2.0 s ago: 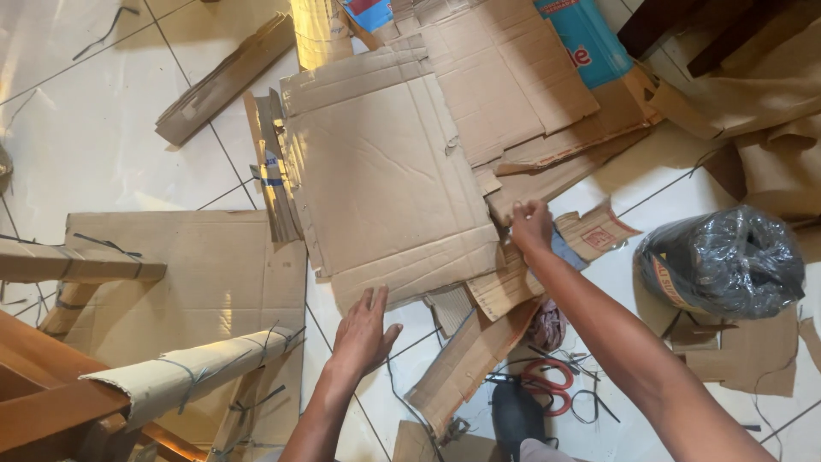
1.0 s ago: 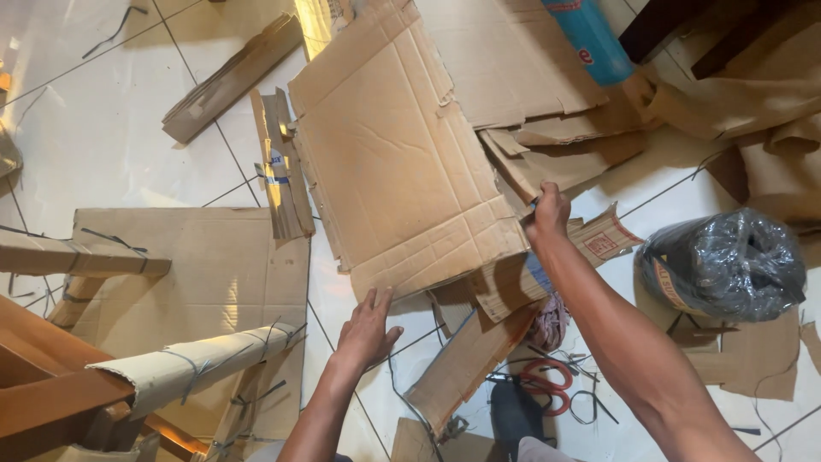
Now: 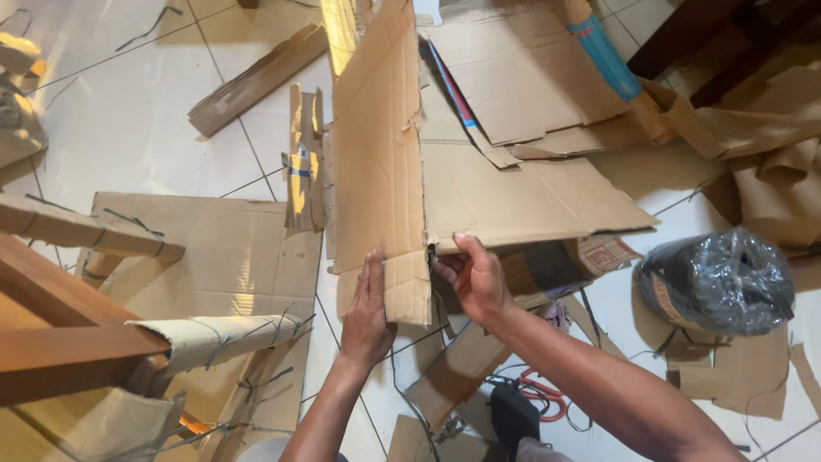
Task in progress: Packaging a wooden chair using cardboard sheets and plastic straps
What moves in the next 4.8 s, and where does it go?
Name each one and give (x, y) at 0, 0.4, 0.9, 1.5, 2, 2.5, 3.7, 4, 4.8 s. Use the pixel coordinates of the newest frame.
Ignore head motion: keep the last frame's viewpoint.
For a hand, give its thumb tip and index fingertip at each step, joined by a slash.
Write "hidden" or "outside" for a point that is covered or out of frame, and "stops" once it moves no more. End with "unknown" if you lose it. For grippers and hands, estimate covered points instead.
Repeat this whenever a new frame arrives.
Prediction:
plain square cardboard sheet: (381, 167) (363, 167) (360, 174) (317, 178) (388, 166) (406, 174) (381, 218) (361, 262) (361, 262)
large flattened cardboard box with blue and red print: (500, 180) (462, 193) (470, 200) (473, 196) (506, 177) (547, 158) (488, 186) (461, 192) (426, 226)
left hand: (385, 314)/(375, 256) (366, 309)/(354, 254) (369, 302)/(354, 253) (364, 281)/(353, 282) (386, 298)/(371, 250) (402, 326)/(420, 271) (438, 352)/(435, 295) (484, 340)/(481, 287) (360, 311)/(383, 304)
right hand: (457, 233)/(449, 238) (419, 276)/(425, 290) (445, 264)/(417, 239) (464, 267)/(464, 267) (524, 238)/(502, 232) (588, 215)/(582, 194) (439, 289)/(436, 284) (423, 304)/(408, 261) (403, 358)/(398, 366)

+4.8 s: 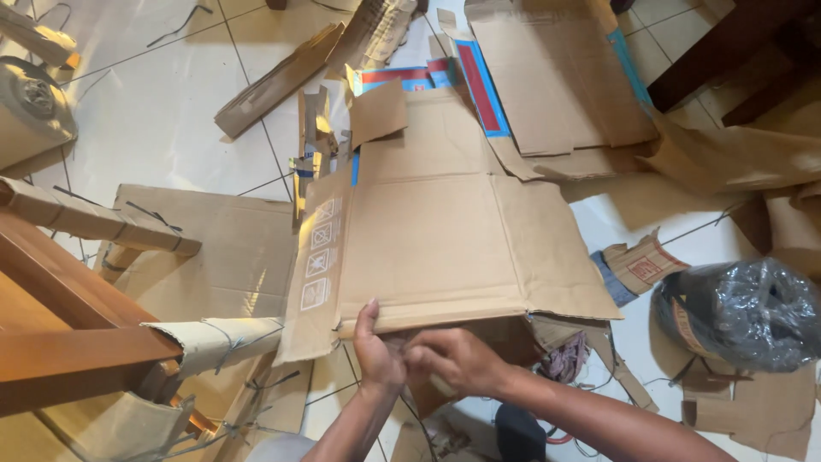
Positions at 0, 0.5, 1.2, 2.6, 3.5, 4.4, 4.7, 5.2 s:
large flattened cardboard box with blue and red print: (443, 225) (421, 232) (448, 350) hidden hidden hidden hidden hidden
left hand: (370, 305)/(395, 299) (382, 320)/(404, 319) outside unknown
right hand: (411, 357)/(406, 365) (449, 308)/(429, 316) (522, 408)/(487, 403) unknown

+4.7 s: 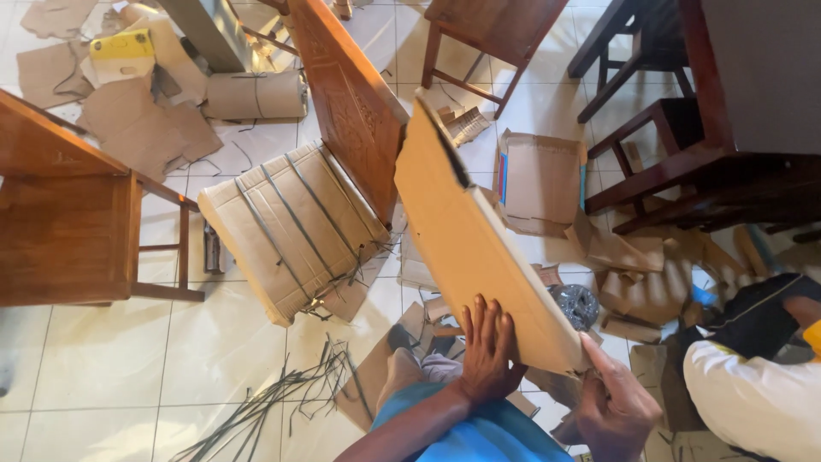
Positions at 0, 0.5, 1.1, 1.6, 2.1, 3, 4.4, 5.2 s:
large flattened cardboard box with blue and red print: (477, 250) (475, 246) (470, 194) (442, 190) (382, 155) (367, 115) (431, 155) (378, 121)
left hand: (528, 351)/(510, 317) (544, 372)/(555, 363) (519, 303)/(531, 289) (481, 287)/(480, 247) (432, 247)/(412, 205) (411, 202)/(392, 211) (442, 248)/(434, 257) (424, 209)/(420, 226)
right hand: (596, 378)/(588, 338) (649, 398)/(646, 351) (612, 314)/(607, 273) (560, 260)/(548, 217) (484, 183)/(461, 161) (443, 152)/(436, 106) (543, 154)/(539, 128) (494, 165)/(480, 145)

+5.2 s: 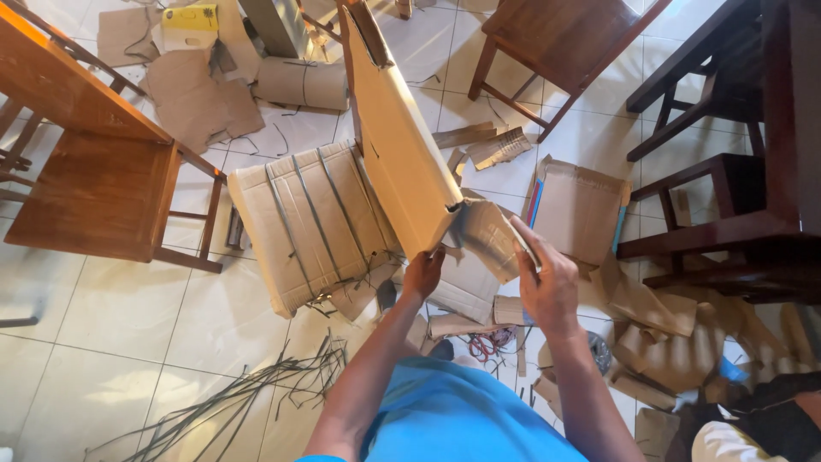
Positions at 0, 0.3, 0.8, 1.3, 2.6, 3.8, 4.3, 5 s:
large flattened cardboard box with blue and red print: (410, 154) (414, 146) (422, 126) (416, 129) (427, 127) (408, 146) (407, 175) (401, 169)
left hand: (444, 248)/(437, 261) (453, 241)/(416, 195) (461, 212)/(419, 162) (465, 209)/(421, 168) (443, 230)/(433, 220) (443, 282)/(442, 269) (400, 282)/(399, 268) (426, 282)/(402, 242)
right hand: (520, 246)/(508, 222) (521, 244)/(515, 219) (511, 246)/(508, 225) (495, 252)/(507, 227) (518, 241)/(516, 228) (501, 269)/(496, 264) (438, 277)/(459, 247) (420, 243)/(449, 241)

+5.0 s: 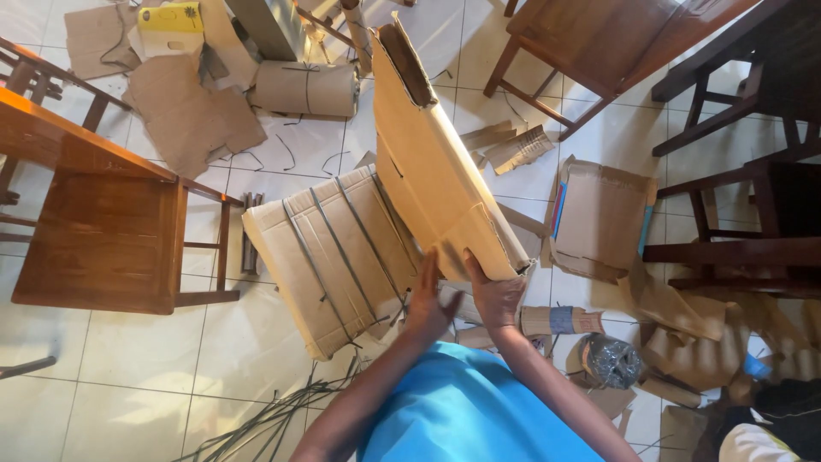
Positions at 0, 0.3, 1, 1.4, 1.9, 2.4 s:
large flattened cardboard box with blue and red print: (439, 173) (441, 176) (463, 167) (465, 170) (454, 174) (450, 186)
left hand: (459, 291)/(435, 249) (474, 256)/(457, 228) (514, 277)/(475, 220) (515, 277)/(477, 221) (512, 280)/(468, 228) (495, 294)/(462, 244)
right hand: (458, 254)/(488, 252) (459, 263)/(492, 262) (519, 285)/(535, 246) (507, 248)/(536, 225) (502, 248)/(534, 224) (486, 273)/(515, 258)

